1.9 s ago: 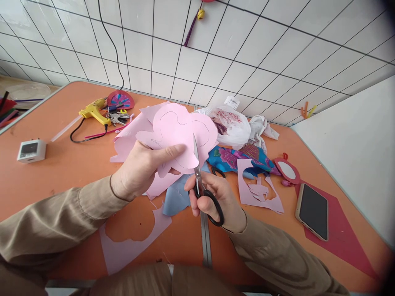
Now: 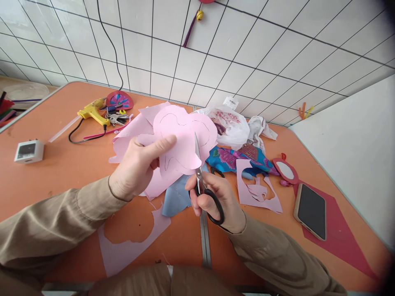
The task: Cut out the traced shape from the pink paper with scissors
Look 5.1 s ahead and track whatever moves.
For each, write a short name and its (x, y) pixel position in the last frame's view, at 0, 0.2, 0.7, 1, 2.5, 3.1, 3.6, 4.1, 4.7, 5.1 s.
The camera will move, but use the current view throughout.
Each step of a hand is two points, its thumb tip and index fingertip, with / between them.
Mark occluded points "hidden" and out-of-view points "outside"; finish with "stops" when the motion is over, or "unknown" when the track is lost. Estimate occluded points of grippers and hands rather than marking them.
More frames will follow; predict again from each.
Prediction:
left hand: (178, 132)/(177, 146) (163, 106)/(159, 130) (176, 130)/(173, 130) (176, 132)/(173, 132) (185, 150)/(184, 143) (183, 150)/(179, 146) (183, 146)/(179, 145) (181, 138)/(184, 135) (182, 144)/(182, 135) (183, 144)/(183, 141)

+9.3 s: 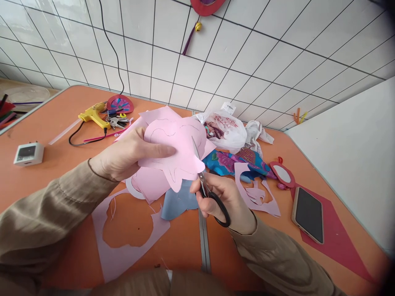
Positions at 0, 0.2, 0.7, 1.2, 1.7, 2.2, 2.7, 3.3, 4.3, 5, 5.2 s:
black-handled scissors: (203, 183) (201, 184) (202, 183) (202, 184) (201, 184) (214, 173) (203, 179) (196, 181) stops
pink paper with traced shape: (178, 149) (177, 146) (177, 149) (177, 149) (177, 149) (198, 131) (190, 124) (187, 137) (197, 144) (193, 148) (191, 148)
left hand: (181, 152)/(182, 143) (177, 149)/(179, 146) (179, 150)/(180, 145) (179, 153)/(179, 148) (178, 148)/(180, 142) (181, 149)/(183, 155) (177, 140)/(164, 152) (186, 158)/(183, 157) (188, 161)/(186, 148) (190, 162)/(184, 153) (191, 163)/(185, 154)
right hand: (198, 205)/(194, 195) (195, 212)/(193, 199) (200, 208)/(193, 195) (201, 209)/(193, 195) (200, 212)/(192, 198) (216, 183)/(201, 184) (208, 201)/(191, 191) (192, 206)/(187, 193) (187, 207)/(187, 192) (184, 211)/(185, 192) (184, 210)/(185, 191)

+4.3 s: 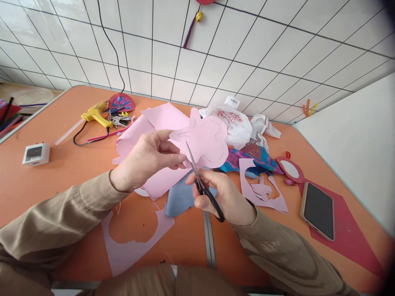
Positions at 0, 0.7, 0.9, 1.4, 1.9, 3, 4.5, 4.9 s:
pink paper with traced shape: (200, 141) (195, 145) (194, 145) (192, 144) hidden (190, 143) (187, 141) (186, 141)
left hand: (191, 158)/(188, 145) (193, 159)/(186, 150) (194, 160)/(187, 151) (200, 164)/(192, 149) unknown

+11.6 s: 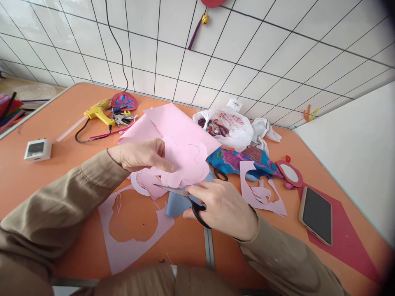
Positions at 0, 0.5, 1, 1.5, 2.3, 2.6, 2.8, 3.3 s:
black-handled scissors: (188, 195) (199, 187) (204, 183) (205, 176) (205, 177) (208, 177) stops
pink paper with traced shape: (185, 160) (186, 143) (183, 130) (184, 132) (190, 141) (191, 143) (190, 143) (195, 142)
left hand: (182, 174)/(178, 174) (183, 146)/(185, 144) (177, 135)/(179, 134) (183, 138)/(184, 136) (192, 148)/(180, 152) (194, 150)/(188, 153) (192, 150)/(182, 159) (182, 127)/(185, 137)
right hand: (184, 212)/(195, 203) (190, 208)/(201, 197) (205, 218)/(199, 197) (214, 202)/(197, 192) (214, 198)/(194, 192) (214, 194)/(195, 190) (211, 194)/(193, 190) (211, 195)/(196, 186)

